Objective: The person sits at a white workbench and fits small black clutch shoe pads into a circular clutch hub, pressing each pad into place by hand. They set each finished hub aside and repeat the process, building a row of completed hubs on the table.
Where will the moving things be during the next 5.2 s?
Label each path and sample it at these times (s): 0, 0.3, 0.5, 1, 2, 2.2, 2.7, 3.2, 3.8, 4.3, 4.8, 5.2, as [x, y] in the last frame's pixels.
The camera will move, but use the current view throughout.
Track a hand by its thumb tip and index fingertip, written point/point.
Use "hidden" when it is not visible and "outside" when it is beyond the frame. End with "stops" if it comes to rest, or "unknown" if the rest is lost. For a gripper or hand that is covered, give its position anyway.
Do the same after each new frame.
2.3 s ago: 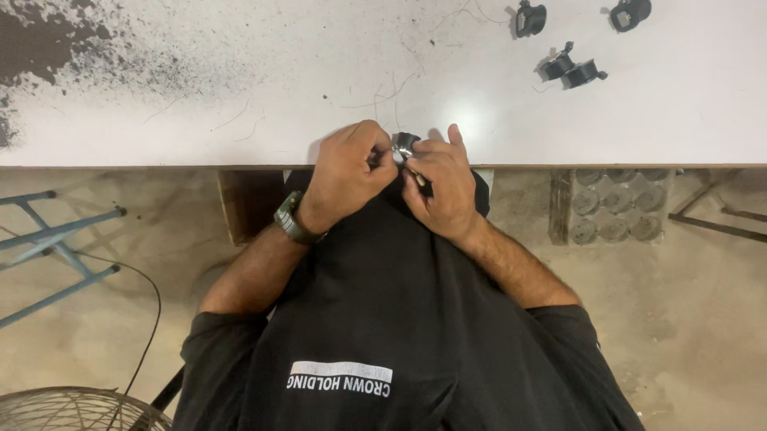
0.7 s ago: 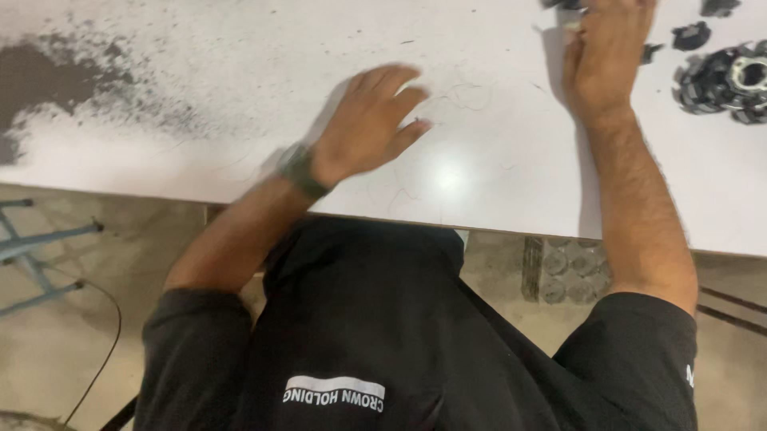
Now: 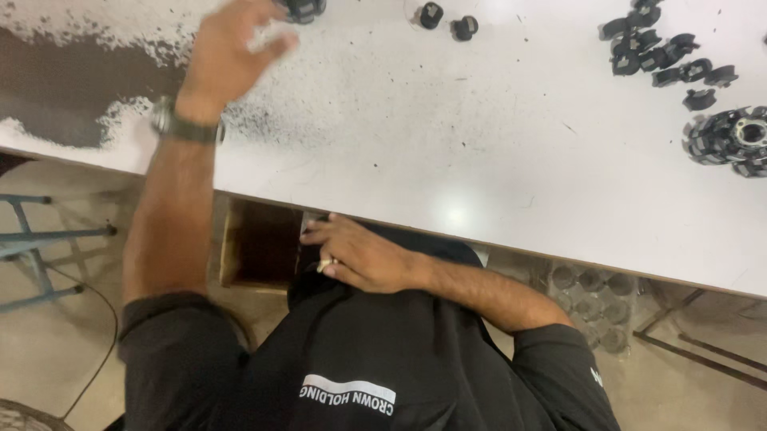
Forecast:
small blade with taped grip: [325, 262] [421, 218] [481, 196] [486, 201] [460, 225] [461, 222] [462, 219] [455, 217] [455, 222] [470, 215] [469, 215] [463, 220]
round black clutch hub: [302, 5] outside [325, 29] [373, 137] [441, 202] [443, 200] [441, 200] [436, 197] [436, 202] [443, 203] stops
round black clutch hub: hidden [308, 3] [323, 44] [369, 145] [356, 147] stops
round black clutch hub: hidden [307, 18] [323, 56] [368, 154] hidden hidden hidden hidden hidden hidden hidden hidden
left hand: [302, 32]/[292, 8] outside [355, 80]/outside [382, 185]/[389, 97] [439, 206]/[440, 197] [441, 201]/[443, 192] [437, 204]/[433, 198] [433, 199]/[433, 194] [436, 201]/[435, 195] [440, 201]/[438, 188] [439, 194]/[446, 186] [437, 194]/[441, 185]
right hand: [328, 269]/[335, 263] [423, 221]/[420, 221] [480, 205]/[477, 203] [486, 209]/[497, 203] [453, 221]/[462, 215] [453, 217]/[461, 210] [453, 216]/[462, 207] [449, 210]/[453, 204] [451, 218]/[456, 211] [463, 208]/[470, 204] [460, 208]/[468, 204] [454, 214]/[463, 207]

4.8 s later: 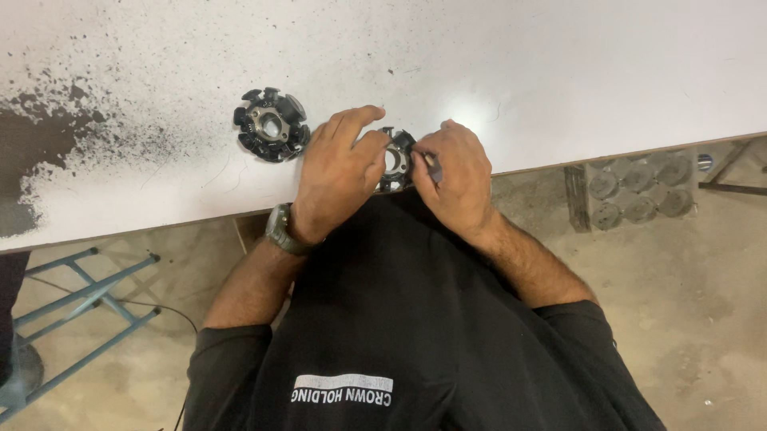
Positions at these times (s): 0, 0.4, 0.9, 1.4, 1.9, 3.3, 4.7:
small blade with taped grip: [428, 159] [423, 168] [417, 178] [406, 178] [507, 76] [404, 160] [406, 166]
round black clutch hub: [389, 159] [391, 164] [391, 163] [387, 164] [505, 43] [519, 19] [519, 19]
round black clutch hub: [271, 125] [271, 125] [271, 125] [271, 125] [295, 133] [377, 150] [378, 156]
left hand: [382, 147]/[385, 136] [382, 147]/[381, 136] [374, 162]/[373, 154] [379, 169]/[377, 153] [333, 155]/[276, 70] [380, 149]/[372, 147] [369, 142]/[366, 132]
right hand: [416, 154]/[420, 148] [412, 162]/[415, 153] [408, 172]/[409, 164] [403, 166]/[400, 162] [508, 86]/[518, 74] [398, 158]/[399, 147] [396, 163]/[396, 154]

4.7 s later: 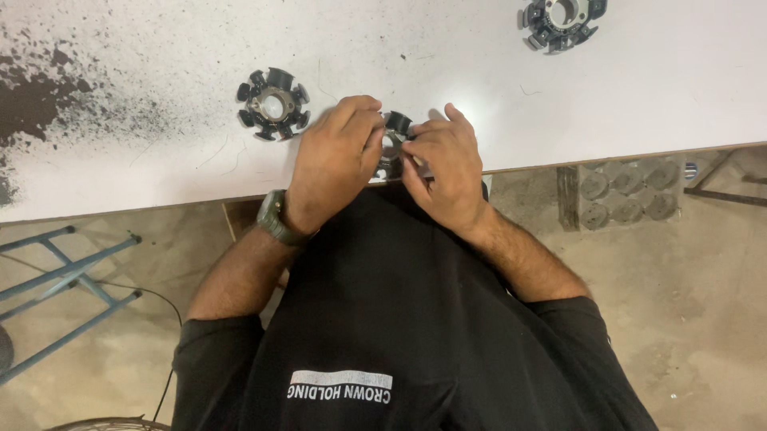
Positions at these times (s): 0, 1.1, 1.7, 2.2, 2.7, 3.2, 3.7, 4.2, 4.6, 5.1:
small blade with taped grip: [417, 159] [414, 168] [490, 75] [401, 156] [392, 154] [395, 157] [396, 158] [403, 146] stops
round black clutch hub: [388, 146] [397, 149] [480, 76] [505, 60] stops
round black clutch hub: [272, 104] [272, 104] [279, 100] [358, 140] [359, 140] [362, 142] [361, 144] [362, 143] stops
left hand: [380, 131]/[378, 120] [378, 145]/[373, 140] [318, 124]/[255, 43] [365, 141]/[356, 124] [363, 151]/[358, 140] [364, 142]/[357, 139] [357, 146]/[345, 136] [355, 139]/[347, 118] [361, 134]/[357, 121] [357, 129]/[349, 111]
right hand: [406, 155]/[408, 146] [402, 152]/[404, 147] [487, 87]/[494, 78] [392, 153]/[397, 145] [385, 152]/[383, 141] [383, 153]/[383, 143] [389, 152]/[387, 144] [391, 144]/[393, 136] [392, 142]/[394, 133] [391, 140]/[396, 130]

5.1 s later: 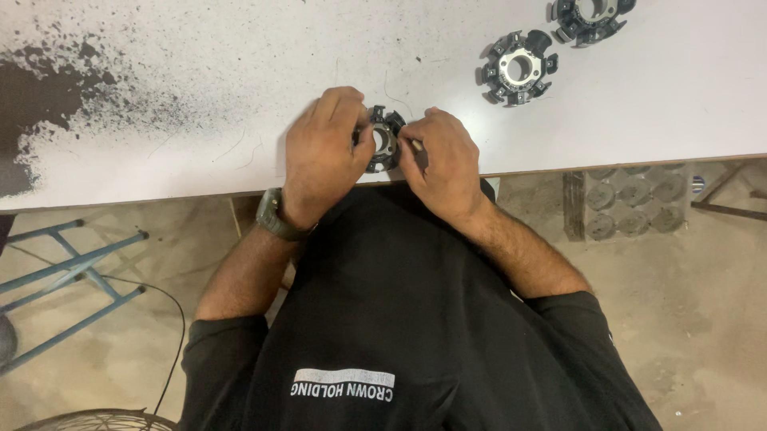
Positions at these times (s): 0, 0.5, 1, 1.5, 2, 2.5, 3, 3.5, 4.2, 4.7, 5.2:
small blade with taped grip: [416, 144] [414, 141] [411, 158] [485, 141] [566, 122] [655, 101] [707, 120] [725, 94] [255, 106] outside [482, 28]
round black clutch hub: [590, 10] [590, 10] [590, 10] [590, 10] [590, 10] [590, 10] outside hidden hidden hidden hidden
round black clutch hub: [518, 68] [518, 68] [518, 68] [518, 68] [518, 68] [518, 65] outside hidden hidden hidden hidden
round black clutch hub: [378, 139] [380, 141] [387, 143] [386, 145] [390, 143] [483, 80] outside hidden hidden hidden hidden
small black clutch pad: hidden hidden hidden hidden hidden outside outside outside outside outside [413, 79]
small black clutch pad: hidden hidden hidden hidden hidden outside outside outside outside outside [388, 67]
small black clutch pad: hidden hidden hidden hidden outside outside outside outside outside [172, 12] [333, 61]
left hand: [369, 130]/[362, 112] [368, 140]/[373, 130] [367, 138]/[367, 128] [365, 145]/[365, 134] [344, 126]/[341, 115] [500, 126]/[505, 39] [643, 49]/outside [558, 119]/[594, 43] outside outside [367, 107]/[353, 47]
right hand: [402, 142]/[407, 132] [405, 138]/[408, 129] [398, 151]/[399, 143] [394, 149]/[393, 146] [395, 147]/[390, 138] [649, 106]/[672, 102] [710, 121]/[741, 116] [708, 95]/[718, 91] [244, 113]/[236, 98] outside [471, 44]/[467, 33]

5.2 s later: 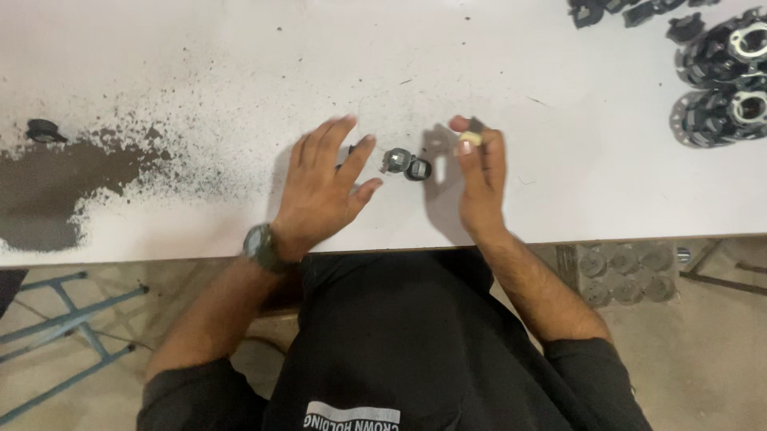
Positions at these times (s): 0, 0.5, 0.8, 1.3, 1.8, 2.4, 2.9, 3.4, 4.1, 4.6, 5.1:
small blade with taped grip: [471, 135] [481, 183] [446, 203] [430, 204] [433, 206] [437, 202] [433, 207] [442, 208] [426, 252] [425, 254] [433, 230]
small black clutch pad: [417, 169] [421, 192] [404, 225] [415, 229] [418, 226] [417, 223] [418, 229] [412, 224] stops
left hand: [379, 189]/[369, 143] [419, 207]/[421, 176] [411, 238]/[413, 207] [405, 244]/[411, 216] [404, 234]/[410, 222] [389, 245]/[401, 227] [405, 233]/[411, 227] [394, 252]/[389, 238] [402, 235]/[398, 235] stops
right hand: [463, 146]/[459, 137] [477, 198]/[478, 189] [439, 234]/[435, 215] [410, 240]/[419, 214] [412, 237]/[420, 214] [407, 237]/[423, 213] [413, 240]/[421, 216] [418, 238]/[426, 219] [419, 247]/[420, 241] [419, 248]/[419, 243] [421, 246]/[417, 247]

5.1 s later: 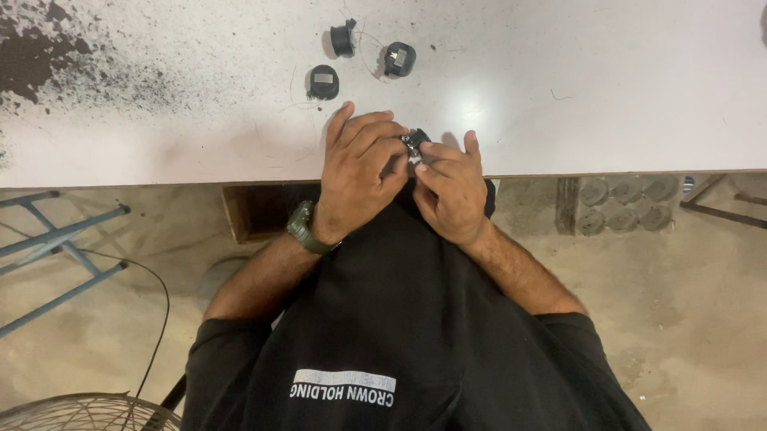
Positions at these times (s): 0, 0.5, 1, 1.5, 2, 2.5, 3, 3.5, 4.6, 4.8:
small blade with taped grip: [440, 151] [452, 120] [432, 126] [430, 129] [426, 184] [430, 184] [484, 112] [429, 118] [421, 177] [421, 176]
small black clutch pad: [416, 142] [419, 140] [419, 150] [418, 152] [419, 151] [420, 151] [530, 40] stops
small black clutch pad: [399, 59] [399, 59] [399, 59] [399, 59] [399, 59] [399, 59] [395, 53] [393, 146] stops
small black clutch pad: [322, 81] [322, 81] [322, 81] [322, 81] [322, 81] [322, 81] [294, 51] stops
left hand: [402, 155]/[400, 151] [398, 152]/[395, 120] [394, 150]/[396, 143] [393, 153]/[391, 147] [403, 158]/[394, 152] [405, 162]/[398, 157] [418, 55]/[381, 41] [388, 164]/[378, 122] [391, 163]/[384, 155] [386, 159]/[383, 161]
right hand: [425, 170]/[421, 172] [431, 161]/[436, 134] [408, 165]/[421, 138] [407, 166]/[418, 139] [419, 178]/[428, 172] [421, 173]/[424, 171] [481, 135]/[474, 122] [402, 167]/[412, 128] [414, 172]/[417, 164] [412, 167]/[411, 162]

